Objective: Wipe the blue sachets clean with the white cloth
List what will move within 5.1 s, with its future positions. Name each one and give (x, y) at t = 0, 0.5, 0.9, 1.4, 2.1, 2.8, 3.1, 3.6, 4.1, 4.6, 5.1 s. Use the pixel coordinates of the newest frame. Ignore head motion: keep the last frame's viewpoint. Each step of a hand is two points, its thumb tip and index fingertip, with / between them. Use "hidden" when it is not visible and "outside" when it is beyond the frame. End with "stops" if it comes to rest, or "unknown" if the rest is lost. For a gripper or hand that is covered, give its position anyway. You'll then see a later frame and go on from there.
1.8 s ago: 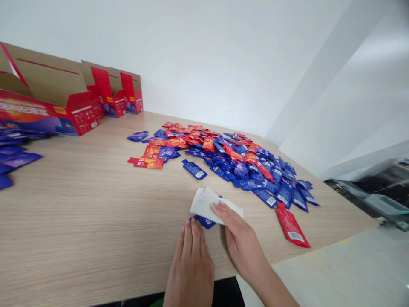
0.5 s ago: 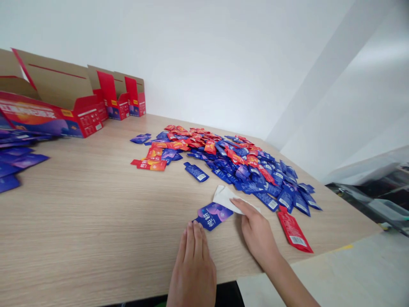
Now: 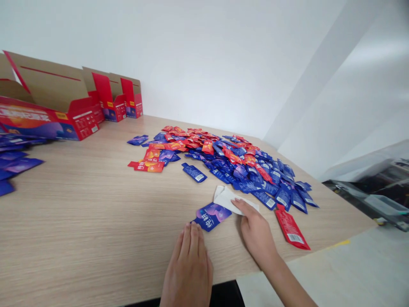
white cloth: (233, 201) (249, 204) (248, 203) (194, 223) (221, 192) (223, 198) (224, 201) (218, 210) (204, 211) (216, 213) (233, 202)
blue sachet: (212, 217) (213, 210) (205, 218) (204, 206) (198, 216) (201, 218) (200, 216) (200, 225) (197, 229) (201, 227) (206, 220)
left hand: (200, 252)/(201, 229) (203, 222)/(205, 216) (188, 223)/(190, 213) (204, 271)/(202, 244) (202, 263)/(193, 236) (203, 261)/(199, 235) (195, 251)/(201, 225) (197, 257)/(200, 228) (200, 262)/(201, 234) (199, 263)/(200, 235) (200, 265)/(198, 236)
right hand: (244, 217)/(230, 200) (258, 212)/(254, 200) (256, 211)/(254, 198) (214, 243)/(191, 228) (225, 202)/(215, 191) (225, 209)/(214, 199) (230, 212)/(220, 202) (221, 225)/(209, 211) (211, 226)/(196, 214) (218, 227)/(204, 212) (235, 213)/(226, 200)

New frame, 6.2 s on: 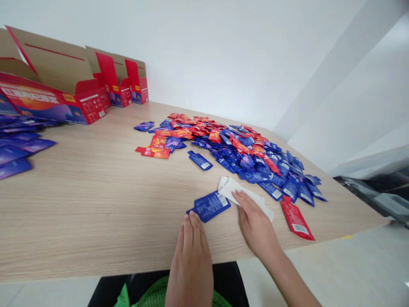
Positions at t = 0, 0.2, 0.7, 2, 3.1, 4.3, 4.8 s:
white cloth: (243, 195) (225, 196) (244, 194) (221, 193) (243, 193) (234, 194) (241, 189)
left hand: (200, 247)/(198, 220) (201, 246)/(199, 219) (201, 246)/(198, 219) (200, 245)/(199, 220) (199, 244)/(199, 220) (199, 240)/(199, 219) (199, 238)/(198, 218)
right hand: (240, 207)/(230, 192) (233, 213)/(221, 195) (244, 205)/(233, 191) (233, 206)/(219, 193) (244, 203)/(232, 190) (239, 205)/(226, 194) (242, 199)/(229, 189)

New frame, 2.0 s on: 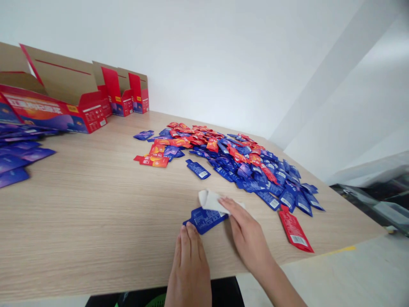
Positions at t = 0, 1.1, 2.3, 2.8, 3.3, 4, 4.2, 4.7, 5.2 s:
white cloth: (219, 203) (240, 202) (231, 203) (238, 199) (239, 198) (222, 206) (212, 212) (202, 216) (199, 217)
blue sachet: (207, 219) (208, 217) (206, 218) (207, 217) (207, 217) (206, 220) (201, 229) hidden hidden
right hand: (230, 217)/(216, 203) (241, 213)/(230, 200) (237, 216)/(224, 203) (240, 209)/(227, 198) (241, 208)/(228, 198) (233, 219)/(217, 207) (226, 223)/(206, 213) (219, 226)/(198, 215) (220, 227)/(198, 217)

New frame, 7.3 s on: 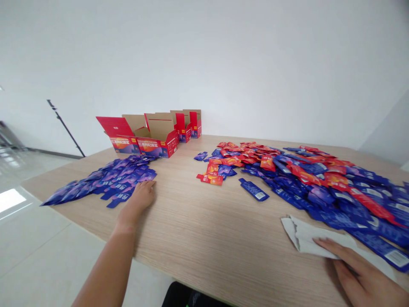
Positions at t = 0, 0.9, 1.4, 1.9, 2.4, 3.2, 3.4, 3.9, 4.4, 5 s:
white cloth: (329, 244) (330, 242) (337, 246) (337, 246) (337, 246) (312, 234) (270, 252) (308, 240) (305, 255) (280, 250)
blue sachet: (254, 190) (254, 190) (254, 189) (244, 212) (259, 245) (266, 247) (266, 233) (266, 246) (257, 242) (241, 237)
left hand: (161, 189)/(158, 181) (221, 218)/(225, 211) (174, 196)/(172, 188) (224, 222)/(225, 207) (250, 261)/(258, 238) (258, 279)/(251, 247) (257, 277)/(260, 254) (255, 279)/(247, 247) (252, 277)/(248, 249) (249, 280)/(252, 255)
right hand: (336, 258)/(318, 241) (310, 236)/(288, 222) (262, 199)/(256, 187) (261, 223)/(246, 212) (286, 235)/(273, 225) (324, 245)/(305, 221) (275, 263)/(247, 237) (329, 260)/(306, 229) (311, 277)/(279, 235) (281, 271)/(253, 233)

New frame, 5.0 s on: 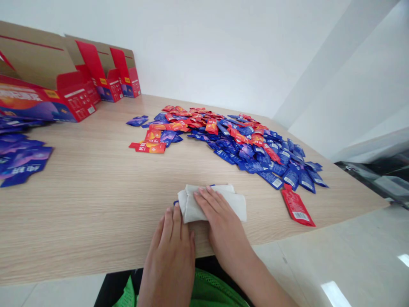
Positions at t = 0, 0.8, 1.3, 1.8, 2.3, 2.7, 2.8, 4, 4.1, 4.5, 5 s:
white cloth: (211, 204) (235, 197) (209, 203) (199, 209) (225, 196) (221, 201) (241, 198) (236, 197) (243, 197) (214, 203) (202, 205)
blue sachet: (178, 203) (199, 201) (177, 203) (206, 189) (199, 202) (188, 205) (200, 201) (199, 201) (201, 200) (180, 204) (206, 187)
right hand: (213, 218)/(191, 195) (232, 207)/(218, 186) (207, 216)/(185, 197) (201, 220)/(180, 201) (230, 207)/(214, 184) (223, 216)/(202, 193) (241, 210)/(224, 187) (236, 209)/(217, 188) (241, 206)/(225, 185) (216, 217)/(192, 200) (210, 219)/(183, 199)

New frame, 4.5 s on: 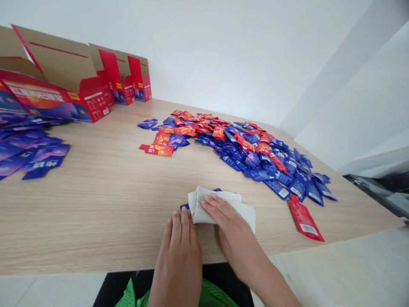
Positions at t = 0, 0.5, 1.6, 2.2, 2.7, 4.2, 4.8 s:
white cloth: (220, 208) (210, 209) (223, 197) (210, 203) (231, 198) (230, 204) (228, 202)
blue sachet: (186, 206) (212, 191) (199, 207) (183, 206) (203, 206) (196, 206) (197, 206)
right hand: (222, 222)/(198, 203) (215, 224)/(190, 202) (229, 212)/(213, 191) (221, 218)/(200, 198) (239, 212)/(223, 189) (234, 220)/(213, 198) (233, 216)/(213, 196)

